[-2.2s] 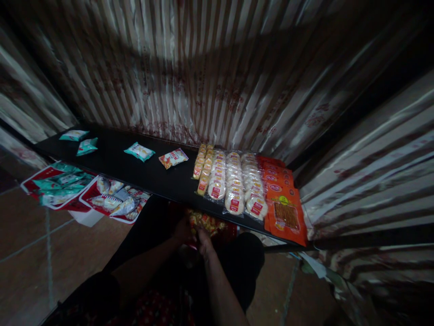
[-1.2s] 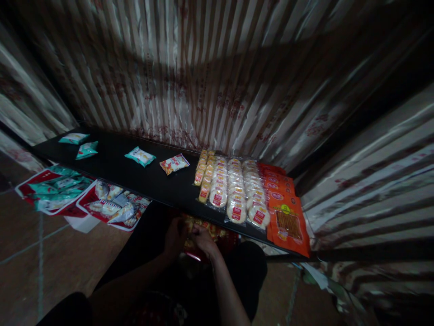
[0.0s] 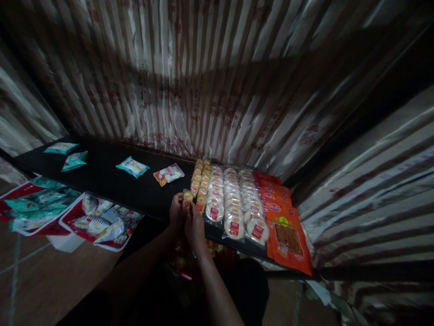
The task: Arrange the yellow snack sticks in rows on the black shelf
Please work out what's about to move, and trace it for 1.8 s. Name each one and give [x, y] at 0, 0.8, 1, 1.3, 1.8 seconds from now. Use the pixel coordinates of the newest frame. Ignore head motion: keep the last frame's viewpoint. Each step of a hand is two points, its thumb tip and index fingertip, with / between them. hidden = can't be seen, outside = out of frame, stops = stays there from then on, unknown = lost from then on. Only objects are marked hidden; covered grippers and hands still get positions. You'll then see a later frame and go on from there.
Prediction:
right hand: [189, 214]/[189, 201] [192, 212]/[189, 200] [196, 212]/[192, 200] [197, 214]/[193, 201] [198, 217]/[193, 202]

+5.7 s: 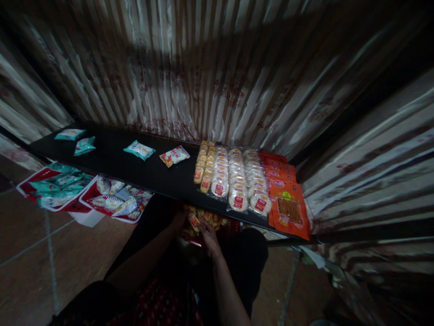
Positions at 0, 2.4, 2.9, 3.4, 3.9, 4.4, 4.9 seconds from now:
yellow wrapped snack stick: [194, 222] [189, 226] [191, 225] [194, 222] [194, 221] [195, 207] [195, 185]

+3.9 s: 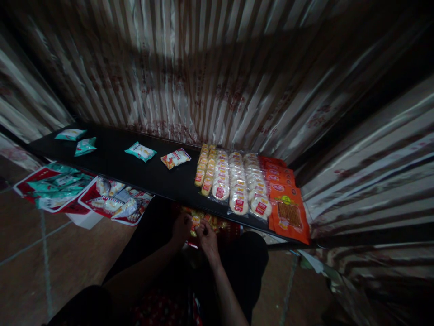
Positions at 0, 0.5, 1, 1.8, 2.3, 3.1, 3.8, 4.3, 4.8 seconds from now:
yellow wrapped snack stick: [195, 224] [196, 209] [197, 188] stops
left hand: [189, 222]/[191, 221] [190, 212]/[192, 207] [193, 195]/[194, 188] [194, 189]/[195, 184] [196, 190]/[196, 185] [218, 196]/[223, 187] [246, 185]/[246, 176] [246, 180]/[246, 170] [244, 175]/[244, 167]
right hand: [196, 225]/[198, 221] [198, 213]/[198, 208] [200, 195]/[201, 187] [204, 196]/[203, 187] [205, 197]/[203, 187] [232, 190]/[231, 181] [251, 179]/[250, 172] [252, 173]/[251, 167] [248, 168]/[246, 162]

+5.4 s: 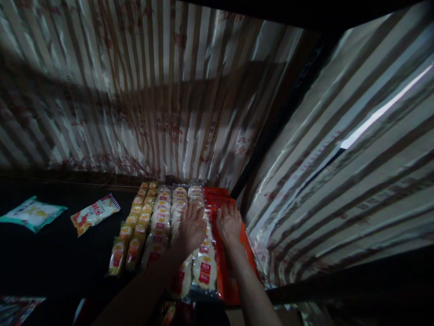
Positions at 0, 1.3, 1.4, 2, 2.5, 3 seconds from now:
left hand: [204, 221]/[204, 208] [211, 199]/[209, 191] [209, 198]/[209, 190] [208, 194]/[210, 193] stops
right hand: [220, 210]/[224, 203] [219, 197]/[218, 192] [219, 196]/[217, 192] [222, 195]/[217, 192] stops

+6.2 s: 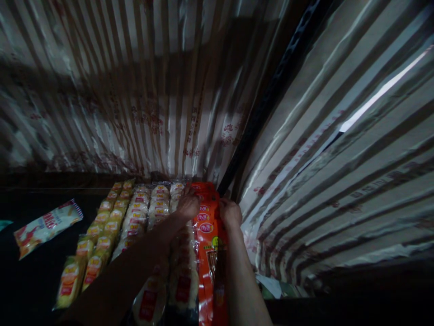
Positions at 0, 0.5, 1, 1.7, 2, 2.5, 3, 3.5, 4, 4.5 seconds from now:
left hand: [199, 203]/[201, 202] [197, 202]/[198, 202] [201, 205]/[204, 200] [196, 206]/[199, 203] [204, 209]/[204, 209] [204, 213]/[204, 213] [203, 209]/[204, 207] [211, 219]/[207, 214] [205, 218]/[206, 213] [205, 215]/[206, 211]
right hand: [221, 202]/[218, 201] [220, 203]/[216, 203] [223, 209]/[220, 205] [224, 207]/[220, 204] [224, 212]/[221, 212] [223, 213]/[222, 213] [224, 213]/[223, 210] [227, 215]/[226, 214] [229, 220]/[228, 220] [231, 221]/[228, 221]

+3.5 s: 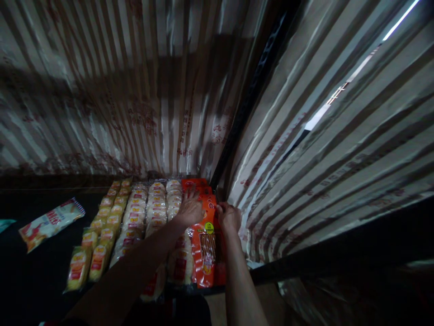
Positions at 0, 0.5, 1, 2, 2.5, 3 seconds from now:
left hand: [204, 210]/[201, 206] [199, 210]/[200, 205] [199, 206]/[200, 203] [204, 213]/[201, 209] [209, 264]/[209, 243] [202, 279]/[203, 251]
right hand: [218, 205]/[218, 205] [220, 210]/[219, 211] [222, 210]/[220, 211] [218, 213]/[219, 211] [215, 244]/[219, 231] [208, 248]/[212, 234]

